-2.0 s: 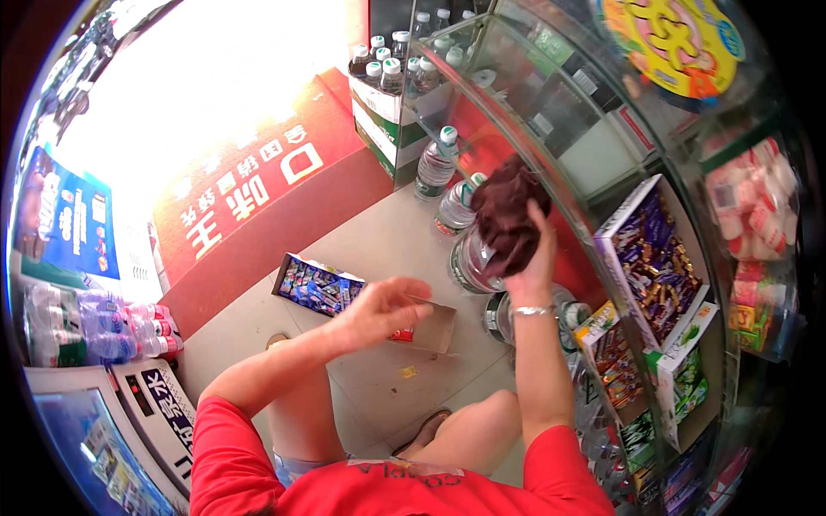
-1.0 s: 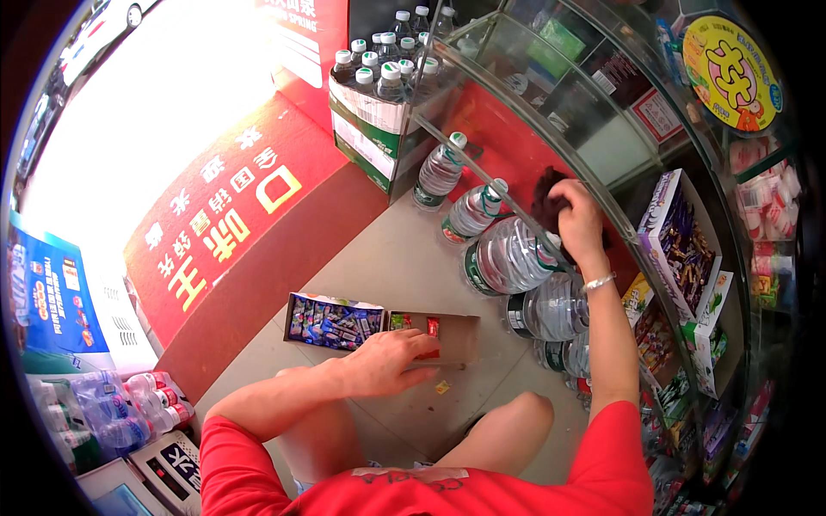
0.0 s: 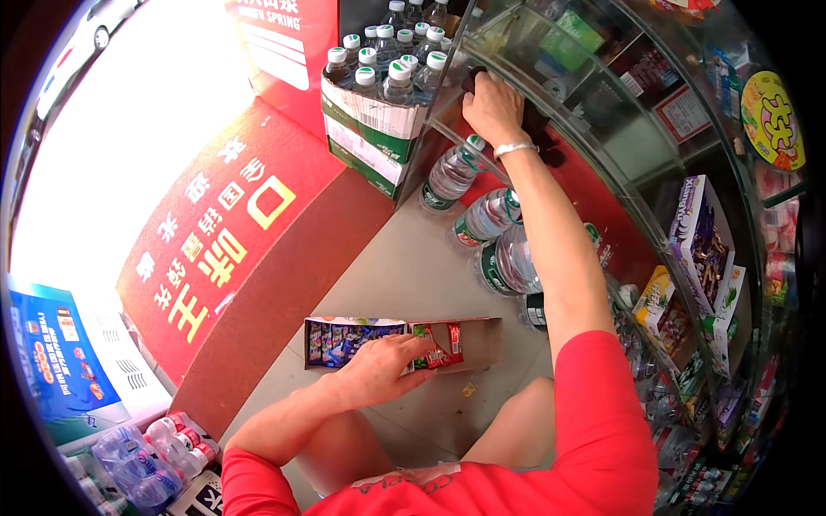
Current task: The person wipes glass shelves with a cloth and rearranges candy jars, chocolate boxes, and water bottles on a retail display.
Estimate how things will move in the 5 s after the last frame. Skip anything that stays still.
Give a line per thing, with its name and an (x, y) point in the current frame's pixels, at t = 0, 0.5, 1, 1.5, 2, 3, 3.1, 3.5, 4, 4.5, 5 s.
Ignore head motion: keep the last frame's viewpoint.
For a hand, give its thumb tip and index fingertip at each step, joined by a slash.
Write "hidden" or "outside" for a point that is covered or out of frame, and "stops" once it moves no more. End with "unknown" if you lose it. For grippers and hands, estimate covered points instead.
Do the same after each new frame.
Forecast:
dark brown cloth: (527, 119) (532, 115) (565, 135) (638, 208) (600, 138) (586, 163) (610, 195) (635, 269) (598, 137) (458, 101) (512, 169)
left hand: (430, 374)/(433, 346) (428, 369)/(429, 343) (412, 357)/(411, 336) (410, 365)/(408, 342) (400, 373)/(392, 351) (446, 413)/(438, 385) (453, 404)/(443, 377) (444, 387)/(437, 359) (396, 434)/(386, 400) (406, 450)/(395, 414) (433, 392)/(428, 357)
right hand: (474, 95)/(482, 88) (526, 115)/(520, 100) (551, 154)/(542, 120) (637, 228)/(639, 217) (617, 152)/(604, 136) (623, 174)/(609, 156) (645, 208)/(633, 190) (666, 266)/(658, 246) (615, 138)/(599, 116) (494, 91)/(468, 77) (560, 85)/(521, 92)

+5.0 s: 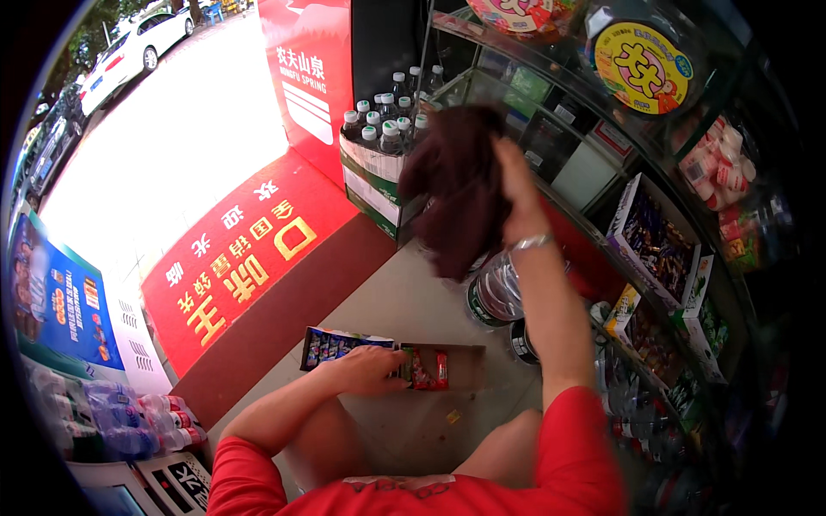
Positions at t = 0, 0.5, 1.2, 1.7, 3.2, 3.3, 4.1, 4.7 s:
dark brown cloth: (454, 187) (436, 134) (410, 260) (424, 219) (353, 238) (366, 258) (489, 207) (533, 217)
left hand: (402, 387)/(405, 359) (385, 380)/(395, 352) (389, 288)/(414, 276) (422, 255)/(437, 233) (433, 360)/(444, 336) (432, 365)/(444, 342) (405, 373)/(408, 350) (416, 374)/(421, 351)
right hand: (483, 123)/(459, 133) (429, 82)/(439, 88) (424, 228)/(411, 226) (405, 276)/(444, 203) (389, 233)/(368, 199) (395, 252)/(376, 218) (510, 225)/(506, 199) (556, 236)/(547, 205)

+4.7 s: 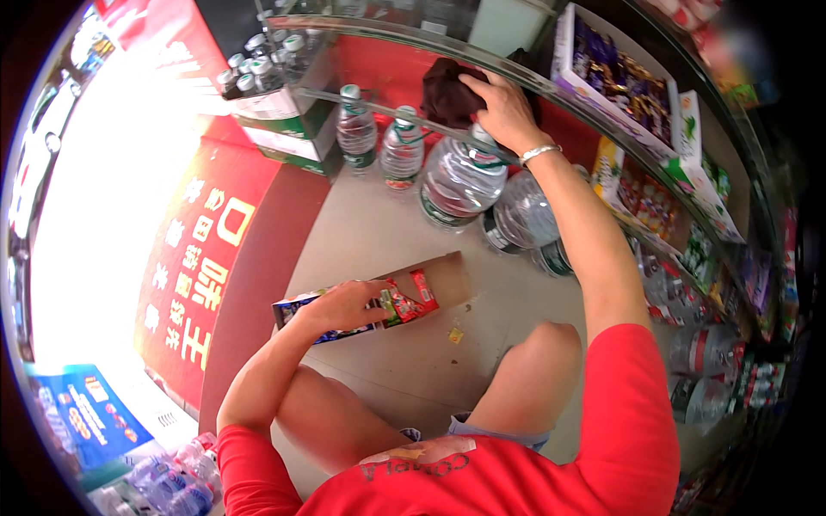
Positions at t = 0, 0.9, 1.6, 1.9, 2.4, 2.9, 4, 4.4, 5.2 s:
dark brown cloth: (454, 93) (336, 72) (461, 117) (311, 104) (409, 142) (353, 123) (561, 195) (584, 299) (579, 307)
yellow box of orange candy packs: (638, 193) (638, 193) (638, 193) (638, 193) (638, 193) (638, 193) (638, 193) (645, 208) (353, 72)
left hand: (389, 315)/(386, 286) (373, 302)/(373, 275) (395, 297)/(393, 270) (384, 297)/(387, 270) (373, 300)/(372, 283) (370, 302)/(369, 280) (416, 242)/(421, 217) (609, 181)/(577, 167) (282, 53)/(258, 60)
right hand: (490, 106)/(466, 75) (347, 66)/(327, 61) (477, 113)/(458, 98) (316, 99)/(310, 99) (432, 138)/(411, 128) (365, 119)/(353, 112) (535, 230)/(539, 223) (587, 310)/(592, 293) (587, 321)/(590, 304)

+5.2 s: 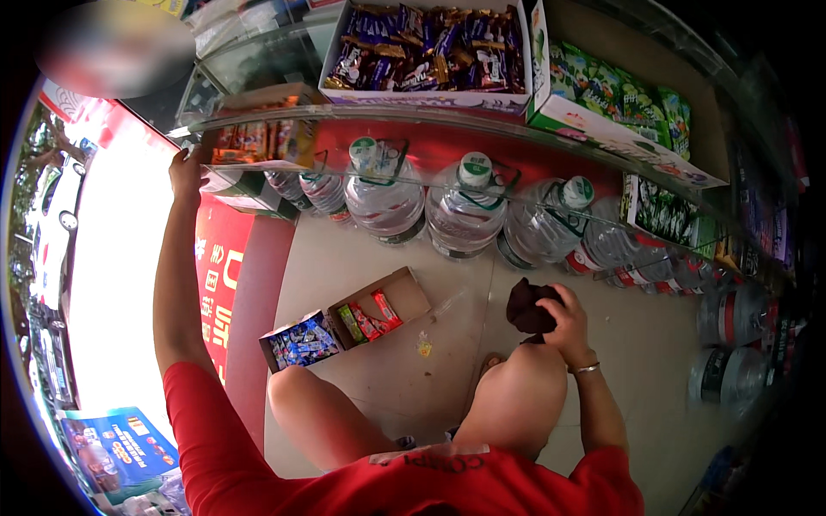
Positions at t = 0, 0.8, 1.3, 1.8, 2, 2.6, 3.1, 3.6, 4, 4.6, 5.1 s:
dark brown cloth: (530, 307) (397, 140) (472, 151) (574, 170) (493, 154) hidden hidden hidden (580, 106) (489, 73) (650, 99)
left hand: (200, 142)/(192, 148) (276, 169)/(261, 156) (277, 163)/(258, 143) (263, 207)/(246, 178) (274, 219)/(262, 190) (313, 246)/(316, 224) (319, 293)/(320, 272) (320, 326)/(316, 301) (317, 333)/(317, 305) (335, 335)/(337, 305) (335, 338)/(341, 308)
right hand: (545, 321)/(542, 303) (335, 145)/(331, 137) (455, 133)/(452, 105) (581, 166)/(587, 135) (470, 170)/(488, 139) (393, 106)/(399, 95) (611, 124)/(617, 122) (354, 86)/(335, 80) (589, 118)/(576, 93) (492, 90)/(470, 46) (663, 93)/(683, 108)

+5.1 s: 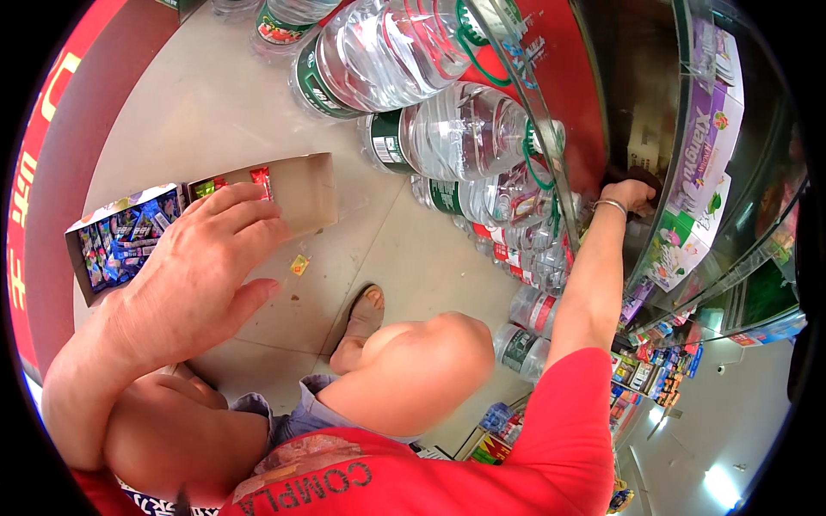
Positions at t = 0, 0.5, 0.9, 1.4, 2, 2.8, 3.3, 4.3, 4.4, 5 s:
dark brown cloth: (638, 181) (595, 62) (614, 158) (594, 186) outside (605, 111) (597, 211) (539, 312) (537, 311) (606, 274)
white box of dark green candy packs: (610, 256) (610, 256) (610, 256) (610, 256) (610, 256) (610, 256) (610, 256) (610, 263) (607, 255) (565, 97)
left hand: (262, 289)/(290, 228) (281, 278)/(306, 223) (265, 266)/(277, 220) (250, 265)/(254, 227) (276, 248)/(282, 202) (279, 231)/(290, 202) (604, 301)/(636, 287) (590, 215)/(579, 213) (588, 198)/(576, 196) outside
right hand: (654, 195)/(649, 205) (621, 62)/(652, 91) (638, 167)/(640, 174) (643, 183)/(639, 194) outside (602, 134)/(597, 134) (594, 213)/(623, 188) (550, 318)/(560, 295) (548, 318)/(558, 296) (606, 288)/(621, 279)

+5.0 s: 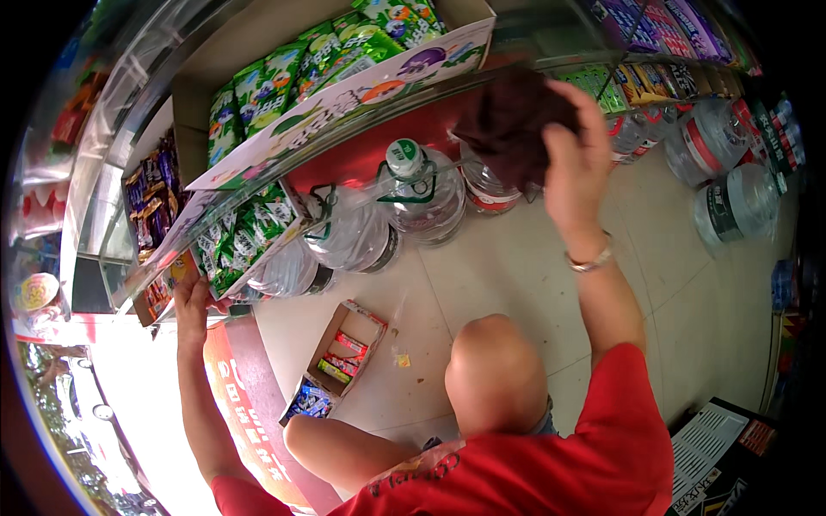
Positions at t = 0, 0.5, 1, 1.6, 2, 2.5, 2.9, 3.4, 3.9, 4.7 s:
dark brown cloth: (516, 126) (307, 185) (485, 103) (515, 37) (486, 14) (508, 52) (513, 53) (514, 60) (500, 17) (519, 24)
white box of dark green candy packs: (248, 236) (216, 254) (228, 241) (232, 236) stops
left hand: (203, 275)/(213, 272) (189, 291)/(198, 299) (186, 271)/(195, 274) (193, 256)/(197, 250) (193, 262)/(197, 255) (200, 260)/(205, 264) (201, 265)/(203, 264) (203, 263)/(206, 262) (203, 266)/(202, 253) (201, 264)/(202, 251)
right hand: (553, 127)/(549, 86) (295, 227)/(289, 218) (416, 122)/(412, 108) (509, 63)/(504, 53) (479, 33)/(468, 15) (504, 68)/(497, 49) (509, 61)/(503, 42) (540, 55)/(536, 52) (523, 9)/(506, 0) outside

